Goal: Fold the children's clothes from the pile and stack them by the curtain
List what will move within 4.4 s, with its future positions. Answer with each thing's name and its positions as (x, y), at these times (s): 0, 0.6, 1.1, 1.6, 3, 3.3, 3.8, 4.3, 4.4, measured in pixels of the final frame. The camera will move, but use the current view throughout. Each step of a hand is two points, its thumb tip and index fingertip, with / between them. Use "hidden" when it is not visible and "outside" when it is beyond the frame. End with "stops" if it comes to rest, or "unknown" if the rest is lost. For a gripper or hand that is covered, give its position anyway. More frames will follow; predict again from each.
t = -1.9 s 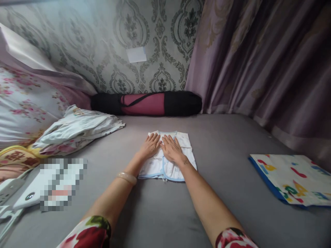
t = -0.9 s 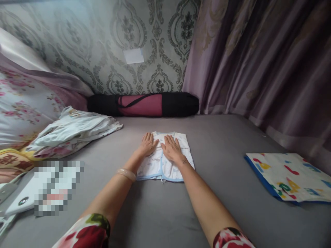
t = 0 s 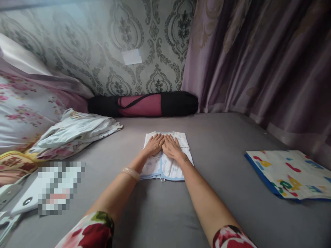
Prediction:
left hand: (163, 142)/(164, 137) (172, 142)/(171, 136) (159, 158)/(157, 147) (154, 168)/(154, 156) (152, 179)/(152, 175) (142, 178)/(151, 178) (144, 170)/(149, 169) (145, 165)/(144, 169) (145, 164)/(144, 168)
right hand: (164, 144)/(165, 136) (176, 140)/(181, 134) (164, 143)/(164, 136) (160, 149)/(163, 140) (176, 179)/(173, 164) (188, 184)/(180, 175) (189, 181)/(182, 170) (184, 182)/(180, 168) (184, 180)/(180, 166)

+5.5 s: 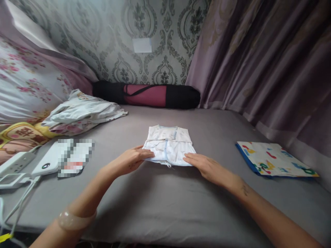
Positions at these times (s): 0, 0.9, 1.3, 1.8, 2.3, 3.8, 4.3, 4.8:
left hand: (146, 159)/(157, 157) (152, 133)/(155, 132) (153, 132)/(154, 133) (151, 131)/(149, 132) (162, 133)/(161, 130) (166, 140)/(167, 134) (164, 137)/(164, 132) (162, 138)/(159, 132)
right hand: (200, 165)/(183, 160) (189, 136)/(185, 132) (187, 134)/(186, 134) (189, 134)/(190, 134) (182, 134)/(183, 128) (169, 141)/(167, 134) (170, 140)/(170, 133) unknown

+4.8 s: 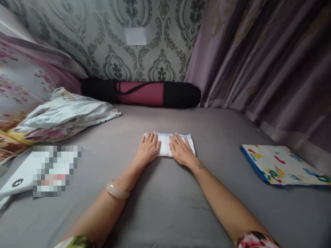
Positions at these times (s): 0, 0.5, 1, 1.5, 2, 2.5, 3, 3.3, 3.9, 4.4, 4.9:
left hand: (159, 142)/(156, 135) (157, 140)/(154, 133) (154, 140)/(152, 134) (150, 138)/(151, 133) (145, 136)/(147, 131) (139, 134)/(142, 128) (138, 134)/(141, 128) (137, 134)/(140, 128) (136, 132)/(139, 128) (134, 126)/(140, 128) (156, 137)/(158, 132)

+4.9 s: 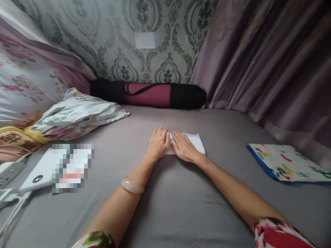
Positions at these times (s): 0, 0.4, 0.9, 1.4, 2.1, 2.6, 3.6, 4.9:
white baby shirt with blue trim: (177, 144) (177, 144) (177, 144) (177, 144) (177, 144) (178, 145) (187, 122) (176, 147)
left hand: (168, 136)/(168, 131) (170, 143)/(171, 136) (173, 142)/(171, 135) (168, 139)/(167, 133) (162, 138)/(162, 133) (162, 137)/(161, 133) (165, 121)/(166, 118) (174, 144)/(173, 136)
right hand: (172, 145)/(171, 135) (173, 147)/(171, 137) (178, 143)/(176, 135) (183, 139)/(182, 132) (187, 139)/(187, 133) (192, 137)/(190, 134) (205, 127)/(199, 124) (177, 146)/(174, 136)

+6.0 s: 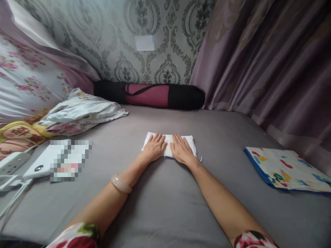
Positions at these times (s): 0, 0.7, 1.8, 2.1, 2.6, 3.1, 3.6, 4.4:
left hand: (166, 144)/(165, 137) (160, 141)/(158, 135) (156, 140)/(156, 135) (154, 138)/(155, 133) (150, 137)/(154, 132) (143, 135)/(147, 130) stops
right hand: (172, 144)/(173, 136) (178, 141)/(182, 135) (178, 142)/(181, 135) (164, 143)/(165, 134) (162, 143)/(164, 135) (151, 142)/(155, 133) (150, 142)/(153, 134) (143, 143)/(145, 134)

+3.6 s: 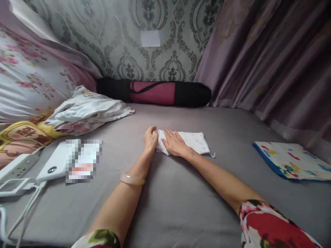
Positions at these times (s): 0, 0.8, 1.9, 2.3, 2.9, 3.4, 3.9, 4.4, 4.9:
white baby shirt with blue trim: (180, 143) (180, 143) (179, 143) (178, 144) (183, 143) (232, 143) (293, 154) (301, 157) (290, 159)
left hand: (154, 132)/(157, 127) (153, 132)/(155, 128) (162, 138)/(158, 142) (162, 139)/(159, 143) (169, 132)/(167, 133) (224, 132)/(218, 128) (282, 147)/(277, 139) (291, 161)/(281, 149) (280, 164)/(275, 157)
right hand: (163, 140)/(164, 132) (156, 140)/(156, 132) (203, 140)/(205, 142) (201, 144)/(203, 139) (206, 146)/(204, 136) (255, 147)/(248, 140) (330, 160)/(314, 147) outside/(325, 145) (329, 166)/(317, 155)

